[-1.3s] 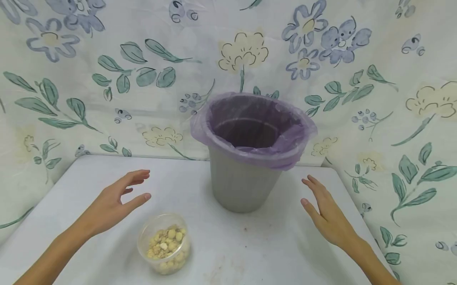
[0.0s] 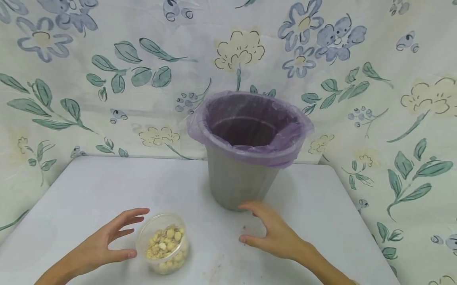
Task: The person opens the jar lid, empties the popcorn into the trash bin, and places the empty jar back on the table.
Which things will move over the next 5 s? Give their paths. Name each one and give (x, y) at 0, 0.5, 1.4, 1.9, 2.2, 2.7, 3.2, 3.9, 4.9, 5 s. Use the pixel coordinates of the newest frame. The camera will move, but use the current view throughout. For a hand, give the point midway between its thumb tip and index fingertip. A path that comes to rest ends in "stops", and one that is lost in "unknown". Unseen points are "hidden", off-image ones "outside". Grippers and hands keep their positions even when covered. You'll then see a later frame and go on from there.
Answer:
clear plastic jar: (165, 247) (165, 247) (166, 248) (175, 249) (183, 247) (201, 244) (221, 234) (251, 221) (266, 225) (266, 225)
clear round jar lid: (161, 236) (161, 236) (163, 237) (174, 239) (182, 236) (202, 231) (222, 221) (253, 208) (272, 208) (272, 208)
yellow popcorn: (167, 248) (167, 248) (168, 249) (177, 249) (184, 247) (202, 243) (221, 234) (250, 222) (266, 227) (266, 227)
left hand: (134, 225) (140, 233) (148, 236) (158, 238) (166, 233) (184, 232) (203, 222) (229, 209) (258, 203) (258, 203)
right hand: (227, 220) (204, 229) (174, 240) (179, 238) (185, 236) (198, 233) (212, 226) (238, 213) (255, 211) (255, 210)

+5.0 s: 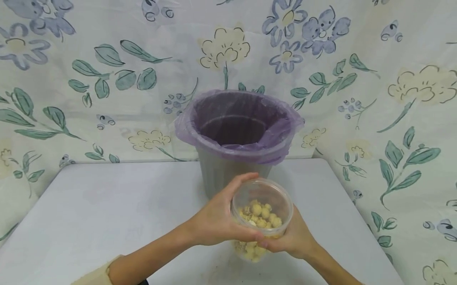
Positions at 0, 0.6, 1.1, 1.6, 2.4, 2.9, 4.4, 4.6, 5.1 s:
clear plastic jar: (257, 223) (256, 227) (253, 224) (253, 231) (251, 215) (250, 229) (251, 228) (252, 224) (253, 216)
clear round jar lid: (262, 206) (259, 207) (255, 205) (256, 220) (253, 200) (254, 212) (256, 210) (256, 209) (256, 201)
yellow popcorn: (257, 226) (255, 227) (252, 225) (252, 232) (251, 216) (250, 232) (251, 230) (251, 227) (252, 219)
left hand: (248, 202) (244, 201) (242, 201) (240, 215) (240, 198) (233, 201) (237, 202) (238, 202) (238, 198)
right hand: (246, 209) (244, 212) (240, 210) (243, 224) (241, 205) (240, 217) (242, 218) (242, 215) (242, 208)

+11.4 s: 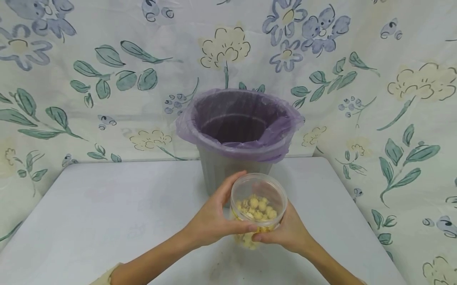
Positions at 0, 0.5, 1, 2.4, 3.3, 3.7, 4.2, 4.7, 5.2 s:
clear plastic jar: (255, 215) (254, 218) (252, 224) (253, 215) (274, 213) (282, 212) (289, 204) (299, 197) (304, 191)
clear round jar lid: (259, 199) (259, 202) (255, 208) (241, 193) (167, 221) (160, 240) (156, 246) stops
yellow popcorn: (253, 218) (253, 221) (251, 228) (253, 219) (272, 216) (279, 215) (286, 207) (295, 202) (300, 197)
left hand: (240, 195) (235, 194) (238, 200) (224, 190) (157, 215) (147, 231) (142, 241) (144, 242) (151, 214)
right hand: (244, 206) (243, 209) (242, 214) (243, 206) (263, 205) (271, 203) (278, 196) (289, 190) (293, 185)

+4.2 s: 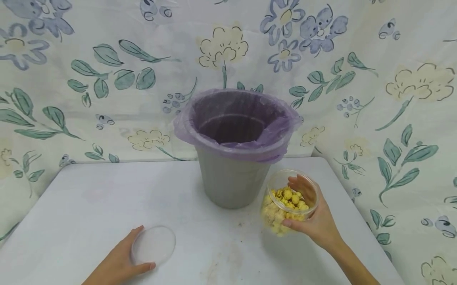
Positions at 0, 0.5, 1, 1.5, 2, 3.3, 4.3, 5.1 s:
clear plastic jar: (287, 203) (297, 197) (302, 191) (310, 181) (320, 162) (328, 108) (299, 94) (290, 94)
yellow popcorn: (284, 207) (293, 202) (298, 197) (306, 187) (315, 168) (328, 115) (298, 100) (280, 101)
left hand: (140, 242) (142, 242) (148, 214) (152, 176) (166, 143) unknown
right hand: (277, 196) (287, 190) (291, 185) (298, 175) (308, 155) (312, 103) (285, 95) (270, 95)

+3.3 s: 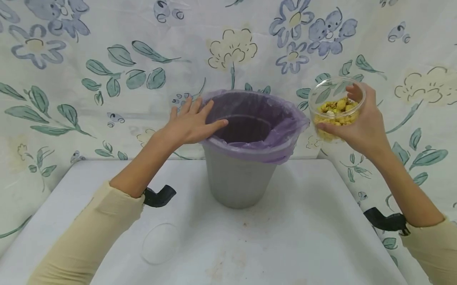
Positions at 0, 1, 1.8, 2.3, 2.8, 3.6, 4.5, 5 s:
clear plastic jar: (336, 110) (307, 96) (298, 95) (297, 94) (295, 91) (290, 86) (305, 92) (331, 117)
yellow popcorn: (336, 116) (306, 101) (288, 102) (285, 106) (280, 111) (278, 114) hidden hidden
right hand: (320, 105) (293, 96) (278, 97) (277, 96) (275, 96) (272, 98) (292, 94) (318, 118)

